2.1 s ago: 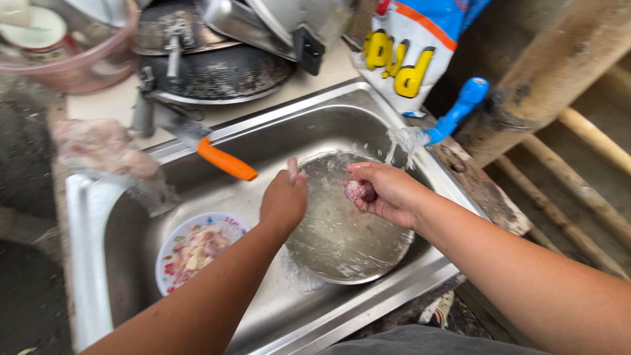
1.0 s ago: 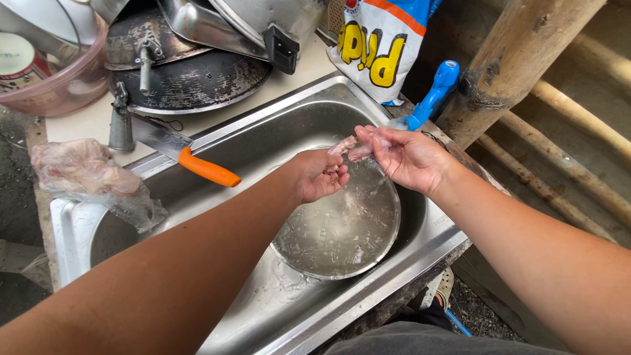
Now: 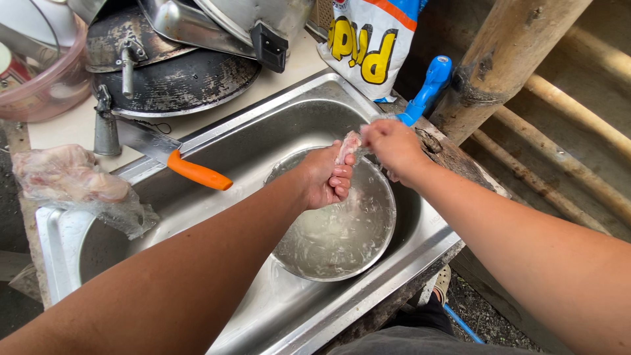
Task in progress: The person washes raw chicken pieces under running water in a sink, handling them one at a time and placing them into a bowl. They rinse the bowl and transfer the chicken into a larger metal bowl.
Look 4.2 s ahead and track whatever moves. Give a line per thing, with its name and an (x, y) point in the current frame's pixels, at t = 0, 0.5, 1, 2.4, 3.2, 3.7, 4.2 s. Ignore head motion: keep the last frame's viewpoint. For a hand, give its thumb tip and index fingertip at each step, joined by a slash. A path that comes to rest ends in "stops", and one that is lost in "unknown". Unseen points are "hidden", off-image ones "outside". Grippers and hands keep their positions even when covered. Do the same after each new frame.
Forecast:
slender raw chicken neck: (348, 149) (323, 158) (336, 140) (189, 240) hidden hidden hidden
short raw chicken neck: (391, 174) (365, 156) (365, 143) hidden hidden hidden hidden
raw chicken piece with skin: hidden hidden hidden hidden (333, 197) (301, 193) (313, 199)
left hand: (338, 141)/(347, 163) (322, 139)/(334, 158) (359, 163)/(349, 152) (207, 256)/(190, 242) (319, 170)/(333, 187) (293, 179)/(309, 177) (299, 182)/(306, 186)
right hand: (365, 128)/(366, 144) (373, 140)/(364, 138) (387, 136)/(368, 129) (319, 206)/(329, 179) (327, 189)/(320, 174) (332, 200)/(320, 197) (311, 200)/(318, 195)

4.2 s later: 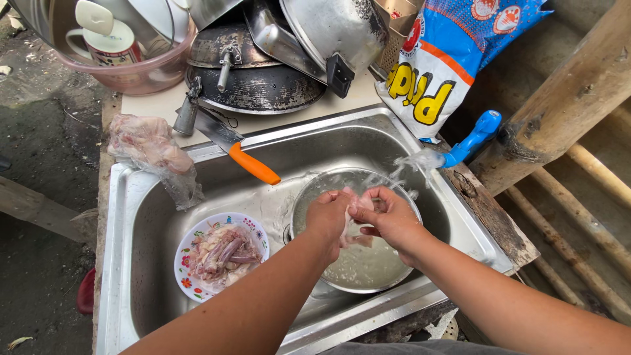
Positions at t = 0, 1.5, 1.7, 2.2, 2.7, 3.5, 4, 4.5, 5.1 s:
raw chicken piece with skin: (355, 210) (345, 216) (339, 219) (328, 236) (332, 236) (297, 227) (329, 213) stops
left hand: (347, 192)/(350, 198) (340, 201)/(343, 208) (328, 202)/(336, 209) (316, 211)/(321, 223) (302, 215)/(307, 223) (278, 194)/(298, 204) (318, 198)/(324, 199) (314, 209)/(319, 205) (306, 199)/(328, 206)
right hand: (355, 209)/(362, 207) (353, 233)/(358, 229) (343, 240)/(352, 228) (342, 245)/(350, 245) (352, 242)/(362, 248) (329, 219)/(326, 223) (343, 194)/(339, 192) (350, 190)/(348, 199) (353, 201)/(356, 194)

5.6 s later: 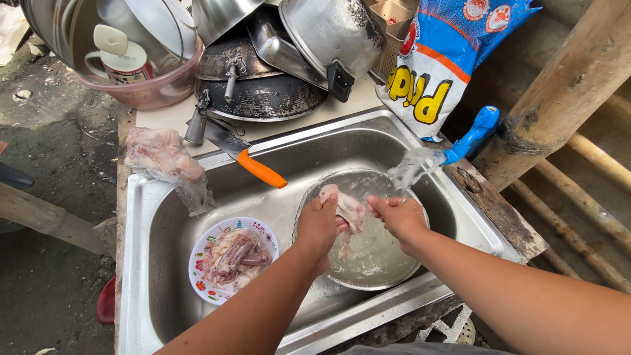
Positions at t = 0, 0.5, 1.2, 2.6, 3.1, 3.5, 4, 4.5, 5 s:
raw chicken piece with skin: (345, 208) (349, 225) (388, 228) (357, 196) (341, 191) (344, 207) (359, 206) (348, 202) (346, 189)
left hand: (333, 197)/(341, 202) (341, 194)/(348, 209) (322, 192)/(326, 213) (321, 173)/(329, 184) (348, 196)/(344, 189) (344, 203)/(339, 202) (350, 204)/(341, 191) (347, 204)/(349, 219) (332, 172)/(342, 183)
right hand: (371, 201)/(375, 214) (353, 216)/(351, 223) (385, 233)/(394, 222) (370, 216)/(365, 199) (356, 190)/(350, 187) (366, 197)/(359, 205) (366, 204)/(355, 213) (360, 205)/(350, 197) (367, 175)/(359, 179)

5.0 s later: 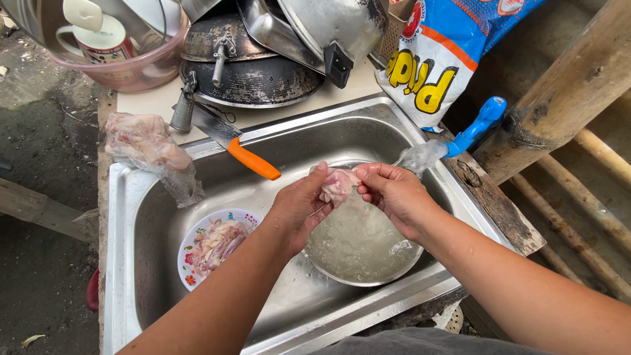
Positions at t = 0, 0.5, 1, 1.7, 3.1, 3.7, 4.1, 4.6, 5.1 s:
raw chicken piece with skin: (337, 184) (336, 197) (320, 226) (305, 215) (341, 199) (351, 235) (346, 204) (370, 232) (347, 227)
thin reddish chicken scrap: hidden hidden (335, 218) (302, 173) stops
left hand: (323, 167)/(333, 177) (343, 201)/(341, 192) (324, 225)/(316, 214) (292, 195)/(303, 200) (326, 187)/(321, 188) (345, 216)/(348, 229) (342, 191)/(347, 196) (345, 221)/(332, 225) (338, 201)/(347, 214)
right hand: (359, 169)/(352, 173) (348, 202)/(351, 203) (347, 218)/(350, 232) (308, 155)/(316, 164) (368, 179)/(361, 191) (359, 236)/(360, 241) (364, 195)/(356, 199) (374, 225)/(382, 216) (332, 213)/(346, 219)

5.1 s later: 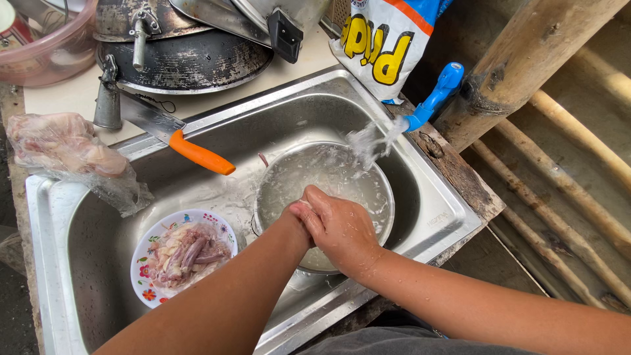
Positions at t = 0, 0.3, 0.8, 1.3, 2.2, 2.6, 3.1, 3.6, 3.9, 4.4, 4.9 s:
raw chicken piece with skin: (318, 218) (299, 217) (310, 237) (198, 241) hidden hidden hidden hidden hidden hidden hidden
bunch of skinned chicken necks: hidden hidden hidden (324, 198) (202, 259) (181, 248) (209, 255) (233, 223) (248, 216) (237, 220) (191, 208)
heap of pale chicken skins: (185, 253) (185, 253) (185, 253) (185, 253) (185, 253) (185, 253) (185, 253) (191, 261) (194, 274) (170, 269) (168, 279)
left hand: (306, 189)/(317, 202) (279, 185)/(285, 197) (312, 218)/(311, 213) (199, 239)/(183, 227) (171, 286)/(182, 290) (149, 300)/(154, 301) (167, 290)/(150, 298) (202, 283)/(169, 239) (195, 278)/(179, 259) (156, 283)/(145, 263) (126, 197)/(120, 201)
right hand: (298, 209)/(315, 213) (312, 215)/(325, 214) (325, 196)/(329, 188) (317, 204)/(321, 203) (206, 274)/(208, 257) (181, 263)/(176, 249) (176, 244)/(184, 252) (210, 222)/(216, 212) (224, 215)/(229, 205) (215, 214)/(210, 198) (171, 205)/(160, 184)

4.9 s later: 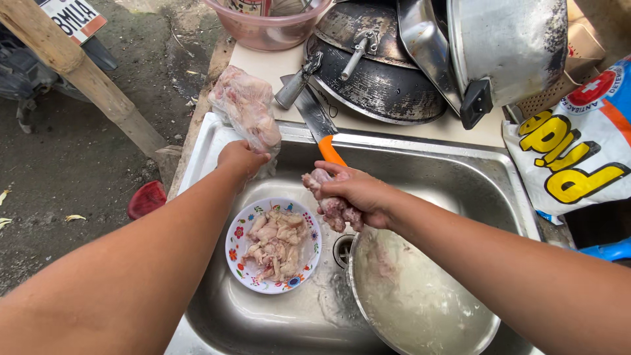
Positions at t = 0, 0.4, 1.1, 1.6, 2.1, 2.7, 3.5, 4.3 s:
clear plastic bag of chicken: (246, 111) (241, 108) (231, 104) (241, 98) (252, 101) (255, 99) (256, 121) (255, 134)
bunch of skinned chicken necks: (332, 202) (292, 177) (272, 175) (249, 86) hidden hidden hidden hidden
dark pink chicken neck: hidden hidden hidden hidden hidden (323, 230) (322, 222) (299, 190)
left hand: (270, 158)/(261, 158) (255, 136)/(252, 141) (231, 120)/(225, 127) (229, 49)/(228, 59) (247, 40)/(254, 47) (255, 104)/(257, 104) (199, 82)/(213, 88) (208, 73)/(211, 88)
right hand: (323, 193)/(316, 168) (279, 162)/(278, 170) (258, 153)/(247, 157) (223, 53)/(227, 64) (252, 97)/(250, 96) (270, 96)/(259, 95) (329, 237)/(319, 211) (302, 183)/(310, 178)

